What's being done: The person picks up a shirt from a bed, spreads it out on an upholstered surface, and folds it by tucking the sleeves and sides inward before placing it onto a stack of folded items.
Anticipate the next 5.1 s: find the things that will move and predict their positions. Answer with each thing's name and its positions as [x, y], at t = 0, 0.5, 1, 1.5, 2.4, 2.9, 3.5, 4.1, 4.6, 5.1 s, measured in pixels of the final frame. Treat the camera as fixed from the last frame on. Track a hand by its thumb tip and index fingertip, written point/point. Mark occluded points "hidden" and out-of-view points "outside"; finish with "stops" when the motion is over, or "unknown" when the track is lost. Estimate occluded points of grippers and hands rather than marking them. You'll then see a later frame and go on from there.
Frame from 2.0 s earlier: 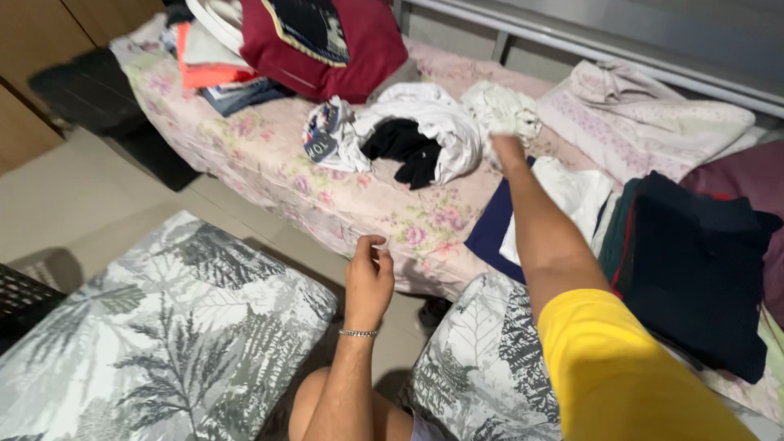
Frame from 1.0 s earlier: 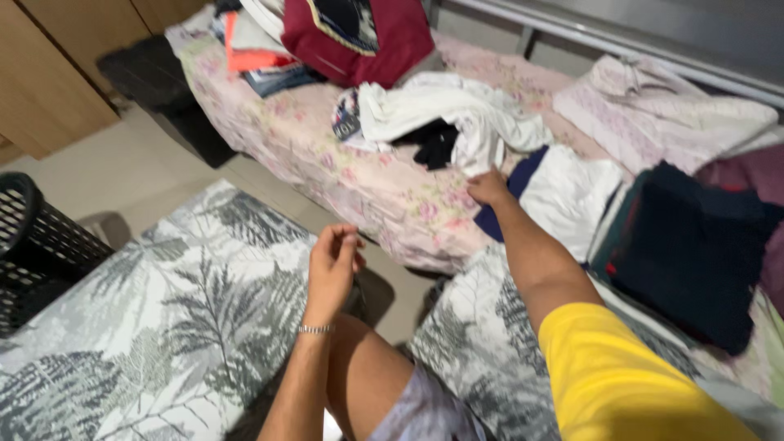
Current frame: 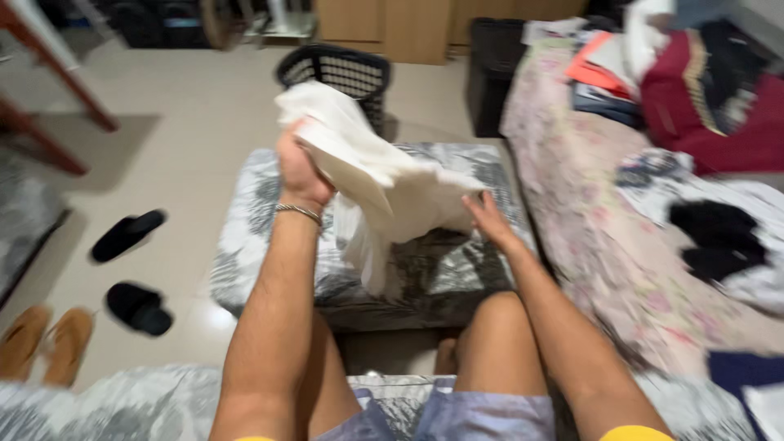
white t-shirt: [377, 186] [357, 219] [347, 211] [372, 223] [387, 216] [368, 222] [381, 219] [373, 221] stops
left hand: [303, 120]/[331, 112] [289, 176]/[284, 170] [248, 174]/[249, 165] [280, 199]/[273, 196] [374, 188]/[372, 183] [333, 175]/[333, 175] [341, 183]/[337, 168] [335, 167]/[340, 186] [349, 183]/[350, 194] [336, 177]/[339, 173]
right hand: [468, 200]/[484, 194] [417, 212]/[432, 179] [464, 177]/[466, 167] [480, 202]/[484, 193] [424, 185]/[425, 182] [443, 187]/[445, 182] [445, 183]/[421, 173] [431, 183]/[425, 183] [434, 173]/[429, 183] [438, 172]/[433, 181]

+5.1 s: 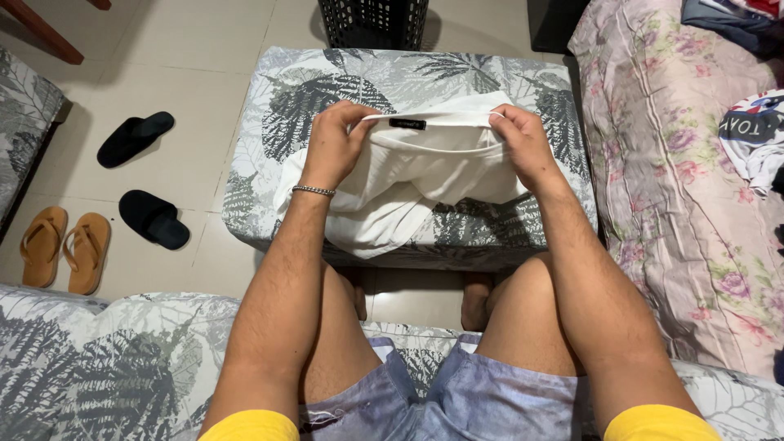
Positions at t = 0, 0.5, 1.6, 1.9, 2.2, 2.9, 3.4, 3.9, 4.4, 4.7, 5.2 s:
white t-shirt: [414, 172] [411, 176] [413, 175] [407, 167] [389, 164] [370, 173] [372, 155] [390, 164] [377, 182] [379, 182] [392, 160]
left hand: [372, 120]/[375, 115] [341, 116]/[336, 111] [362, 133]/[358, 138] [314, 103]/[313, 104] [280, 105]/[268, 88] [271, 147]/[270, 130] [383, 182]/[376, 169] [339, 131]/[340, 131] [318, 168]/[311, 157] [317, 162]/[317, 156] [303, 112]/[298, 106]
right hand: [495, 119]/[487, 130] [494, 112]/[484, 104] [521, 103]/[522, 113] [481, 164]/[485, 136] [472, 144]/[474, 134] [478, 143]/[483, 137] [461, 148]/[463, 153] [483, 95]/[481, 105] [489, 142]/[495, 152] [458, 156]/[468, 146] [498, 107]/[503, 107]

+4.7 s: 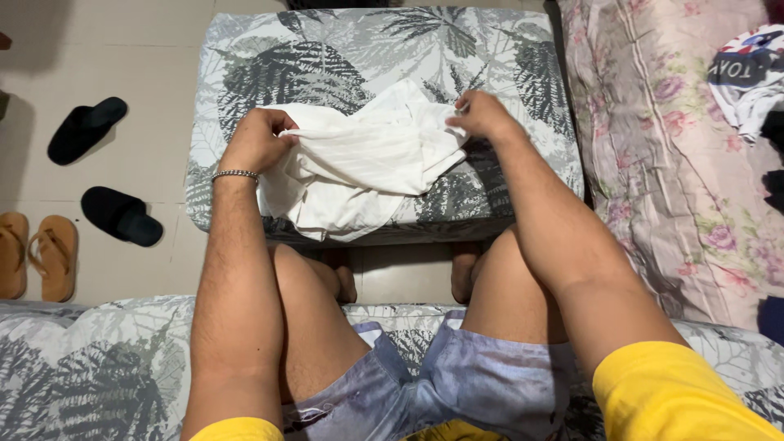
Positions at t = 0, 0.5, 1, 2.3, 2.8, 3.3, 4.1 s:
white t-shirt: [365, 157] [376, 133] [369, 150] [377, 133] [421, 8] outside [460, 42]
left hand: [294, 140]/[293, 134] [271, 86]/[264, 79] [275, 76]/[271, 72] [245, 72]/[233, 61] outside outside outside
right hand: [450, 123]/[460, 111] [491, 64]/[497, 64] [483, 124]/[471, 112] outside outside outside outside

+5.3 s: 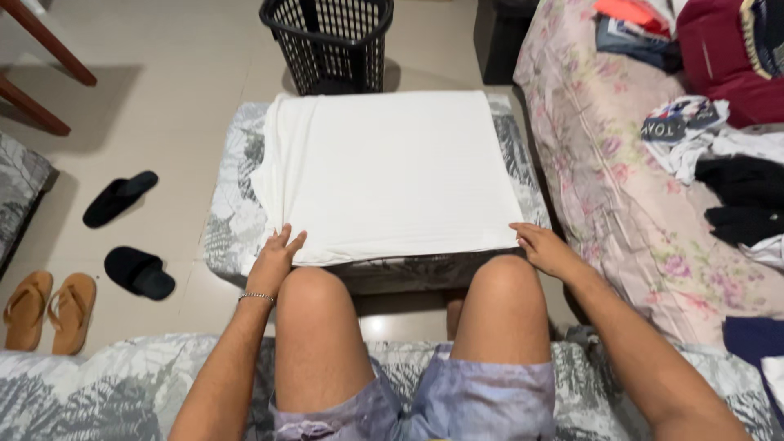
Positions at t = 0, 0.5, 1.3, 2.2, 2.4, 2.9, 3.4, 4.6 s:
left hand: [288, 262]/[304, 233] [284, 304]/[288, 292] [259, 185]/[248, 185] [247, 181]/[244, 192] [245, 190]/[238, 194] [241, 226]/[230, 225] [265, 137]/[259, 135] [267, 110]/[258, 106]
right hand: [520, 239]/[511, 228] [522, 279]/[516, 262] [497, 196]/[525, 189] [514, 209]/[524, 220] [520, 206]/[527, 210] [533, 246]/[542, 250] [497, 149]/[506, 137] [466, 108]/[478, 89]

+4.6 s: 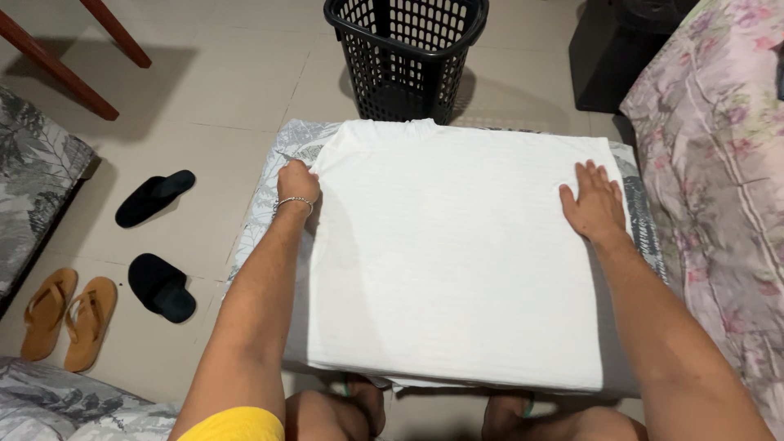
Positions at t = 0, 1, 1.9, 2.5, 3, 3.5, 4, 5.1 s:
white t-shirt: [456, 251] [458, 256] [437, 269] [446, 264] [443, 279] [447, 261] [447, 250] [447, 237]
left hand: [315, 177]/[305, 172] [291, 228]/[271, 223] [303, 407]/[301, 397] [317, 423]/[309, 415] [276, 405]/[287, 394] [271, 323]/[290, 315] [321, 342]/[300, 344] [299, 211]/[310, 215]
right hand: [564, 189]/[582, 164] [610, 269]/[625, 243] [603, 418]/[600, 410] outside/[602, 426] outside/[647, 424] [648, 367]/[640, 356] [635, 323]/[632, 321] [624, 236]/[618, 243]

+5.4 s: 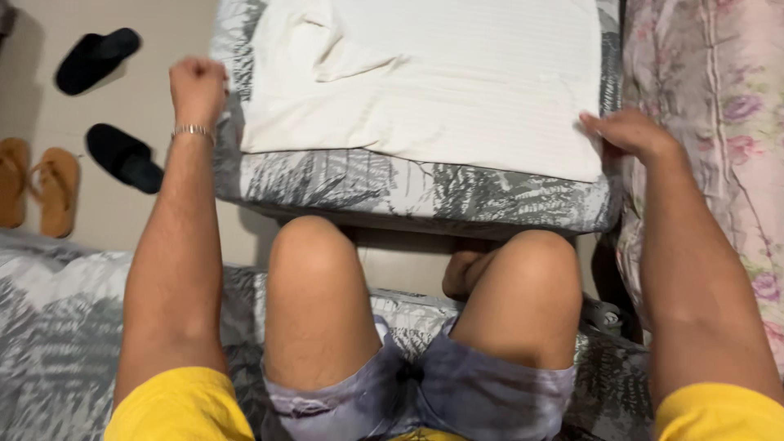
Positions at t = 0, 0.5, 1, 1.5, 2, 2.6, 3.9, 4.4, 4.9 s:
white t-shirt: [426, 76] [437, 60] [436, 56] [439, 85] [452, 86] [464, 79] [459, 94] [471, 84] [461, 91]
left hand: [216, 67]/[221, 74] [249, 119]/[239, 112] [239, 94]/[237, 99] [236, 138]/[233, 146] [279, 103]/[273, 94] [424, 75]/[421, 69] [343, 10]/[325, 5] outside/[330, 6] [309, 85]/[297, 90]
right hand: [583, 120]/[602, 149] [592, 160]/[597, 163] [604, 154]/[601, 160] [610, 191]/[606, 195] [648, 129]/[652, 123] [644, 94]/[649, 89] [346, 128]/[343, 110] [356, 61]/[357, 57] [392, 44]/[390, 77]

